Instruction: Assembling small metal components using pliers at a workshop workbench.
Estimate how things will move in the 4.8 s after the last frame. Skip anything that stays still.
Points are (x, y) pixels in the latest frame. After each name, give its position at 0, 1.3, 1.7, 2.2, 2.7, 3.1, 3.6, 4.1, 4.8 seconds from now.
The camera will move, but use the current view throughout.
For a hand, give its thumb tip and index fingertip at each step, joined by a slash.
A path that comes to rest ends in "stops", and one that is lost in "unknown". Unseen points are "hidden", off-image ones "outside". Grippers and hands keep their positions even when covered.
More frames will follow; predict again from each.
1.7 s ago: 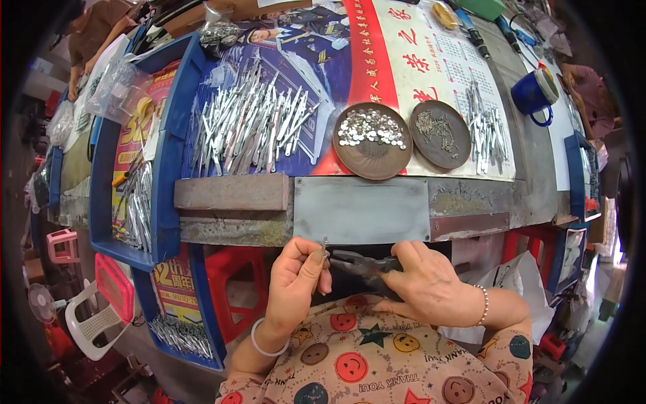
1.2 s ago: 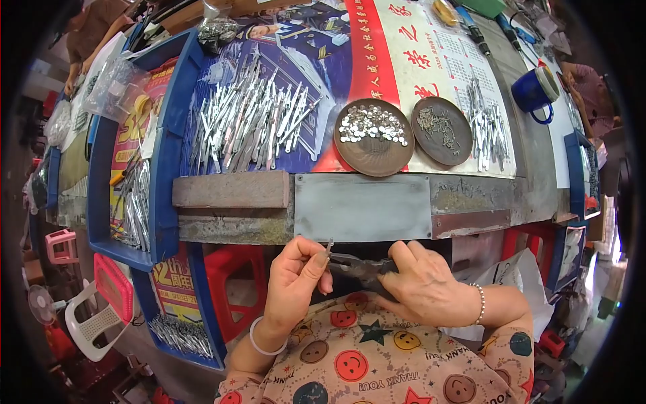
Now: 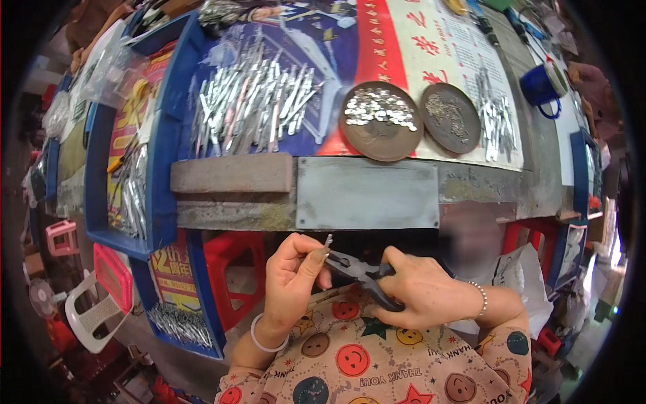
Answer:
dark gray pliers: (365, 274) (347, 287) (367, 285) (362, 278) (361, 274) (375, 267) (380, 246) (445, 244) (361, 241)
rectangular brown sharpening stone: (232, 174) (232, 174) (235, 179) (234, 194) (230, 199) stops
slim silver metal tweezers: hidden hidden hidden hidden (317, 96) (301, 129) (278, 183) (291, 207) (271, 209)
left hand: (318, 251)/(319, 255) (206, 282)/(197, 272) (250, 197)/(242, 164) (250, 217)/(243, 186) (314, 115)/(312, 96) (314, 86)/(308, 80) (271, 182)/(279, 172) (293, 205)/(293, 194) (261, 212)/(271, 209)
right hand: (383, 315)/(384, 301) (365, 320)/(370, 306) (381, 320)/(386, 304) (378, 309)/(377, 295) (378, 306)/(376, 292) (385, 302)/(387, 287) (375, 283)/(375, 271) (376, 256)/(382, 230) (377, 281)/(386, 258)

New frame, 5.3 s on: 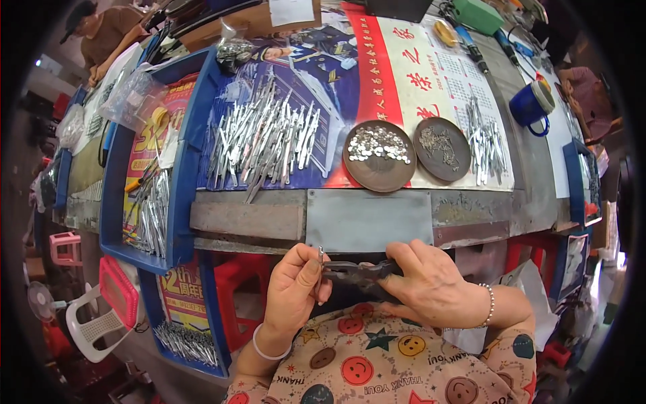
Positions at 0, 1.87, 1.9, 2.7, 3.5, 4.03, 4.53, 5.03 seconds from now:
dark gray pliers: (363, 273) (348, 283) (349, 281) (370, 274) (371, 296) (339, 300) (349, 304) (371, 289)
slim silver metal tweezers: (320, 267) (308, 270) (311, 268) (331, 264) (324, 273) (203, 360) hidden hidden
left hand: (312, 260)/(319, 262) (311, 260)/(309, 272) (314, 261)/(311, 273) (325, 256)/(329, 263) (311, 276)/(313, 279) (205, 354)/(201, 353) outside outside
right hand: (387, 307)/(391, 285) (371, 314)/(378, 294) (372, 313)/(379, 294) (387, 306)/(392, 286) (391, 341)/(368, 318) (365, 336)/(349, 318) (366, 341)/(363, 323) (383, 327)/(377, 311)

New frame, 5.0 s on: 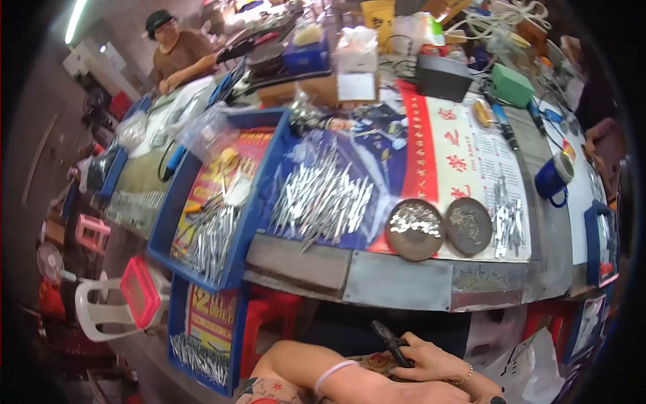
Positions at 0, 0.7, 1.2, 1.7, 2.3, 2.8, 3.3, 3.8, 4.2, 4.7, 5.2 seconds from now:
dark gray pliers: (389, 340) (393, 338) (384, 338) (370, 343) (361, 343) (376, 338) (383, 340) (372, 340) (367, 336) (362, 337) (397, 307)
slim silver metal tweezers: hidden hidden hidden hidden hidden hidden hidden (355, 206) (307, 272) (277, 267) (332, 265)
left hand: outside (351, 206)/(355, 195) outside unknown
right hand: (393, 373)/(391, 360) (395, 374)/(394, 360) (388, 372)/(389, 359) (373, 378)/(378, 365) (368, 372)/(372, 361) (384, 367)/(387, 356) (387, 365)/(392, 356) (377, 364)/(377, 352) (370, 362)/(371, 352) (371, 363)/(370, 352) (391, 339)/(394, 327)

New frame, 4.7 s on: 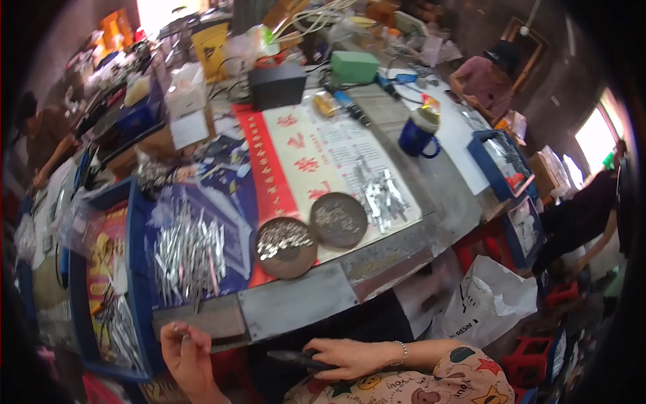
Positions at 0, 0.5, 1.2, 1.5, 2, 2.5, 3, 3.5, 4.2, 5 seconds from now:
dark gray pliers: (300, 360) (310, 323) (281, 330) (259, 315) (310, 334) (322, 336) (319, 337) (317, 339) (318, 344) (317, 348)
slim silver metal tweezers: (184, 333) (226, 313) (241, 320) (246, 326) (255, 337) (282, 343) (284, 337) (279, 334) (282, 337) (281, 343)
left hand: (189, 338)/(176, 323) (229, 314)/(225, 309) (244, 322)/(239, 315) (242, 323)/(236, 316) (245, 334)/(254, 332) (277, 338)/(282, 339) (280, 336)/(283, 338) (275, 334)/(277, 336) (278, 337)/(280, 340) (276, 346)/(278, 348)
right hand: (322, 378)/(317, 368) (322, 353)/(318, 341) (299, 343)/(284, 326) (290, 341)/(285, 325) (336, 359)/(334, 339) (353, 356)/(349, 340) (352, 344)/(352, 336) (347, 369)/(336, 348) stops

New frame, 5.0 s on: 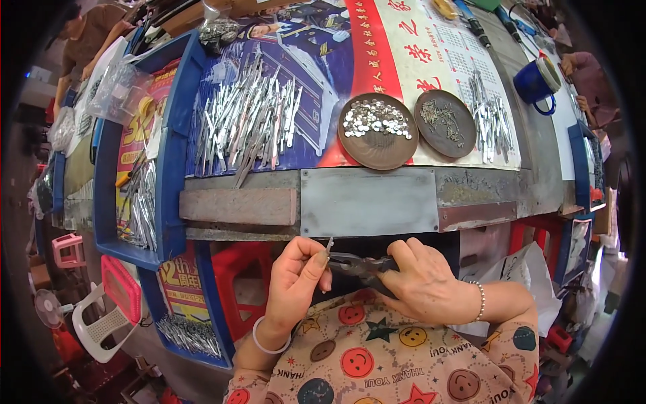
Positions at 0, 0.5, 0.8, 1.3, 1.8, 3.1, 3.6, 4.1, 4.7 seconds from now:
dark gray pliers: (365, 269) (370, 274) (360, 277) (352, 284) (376, 288) (363, 270) (373, 241) (350, 215) (341, 215)
slim silver metal tweezers: hidden hidden hidden hidden hidden (281, 171) (277, 184) (276, 206) (269, 204)
left hand: (322, 253)/(323, 256) (308, 262)/(309, 263) (205, 322)/(207, 323) (184, 336)/(184, 334) (293, 144)/(288, 136) (281, 182)/(281, 161) (273, 194)/(275, 185) (272, 208)/(275, 199) (264, 206)/(268, 200)
right hand: (387, 300)/(389, 280) (387, 320)/(367, 293) (382, 317)/(370, 292) (372, 316)/(373, 301) (385, 317)/(384, 304) (365, 305)/(358, 292) (367, 284)/(360, 268) (346, 256)/(358, 231) (344, 262)/(361, 239)

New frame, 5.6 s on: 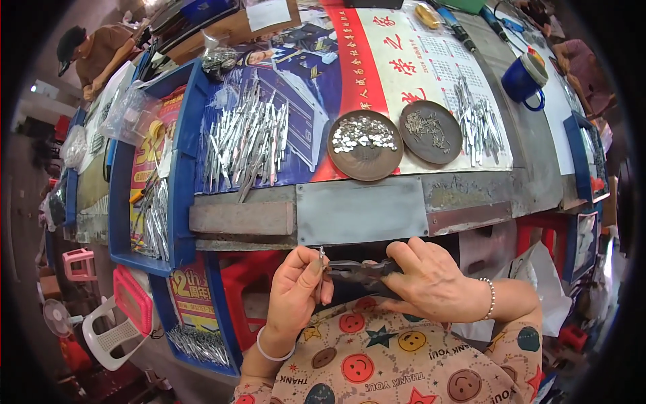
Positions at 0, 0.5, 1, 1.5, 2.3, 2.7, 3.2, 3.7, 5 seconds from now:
dark gray pliers: (364, 273) (367, 269) (368, 270) (363, 272) (361, 274) (360, 282) (384, 281) (383, 287) (344, 294)
slim silver metal tweezers: (321, 268) (330, 259) (322, 261) (327, 258) (325, 260) (324, 257) (291, 268) (305, 282) hidden
left hand: (314, 260)/(321, 264) (323, 254)/(329, 258) (319, 249)/(323, 254) (322, 258)/(324, 262) (321, 259)/(323, 264) (318, 257)/(320, 261) (280, 272)/(298, 263) (297, 283)/(307, 261) (201, 352)/(197, 348)
right hand: (392, 305)/(393, 281) (395, 285)/(397, 271) (387, 313)/(389, 287) (390, 290)/(391, 274) (390, 297)/(399, 286) (381, 324)/(378, 309) (395, 322)/(386, 302) (391, 327)/(380, 306) (361, 320)/(351, 311)

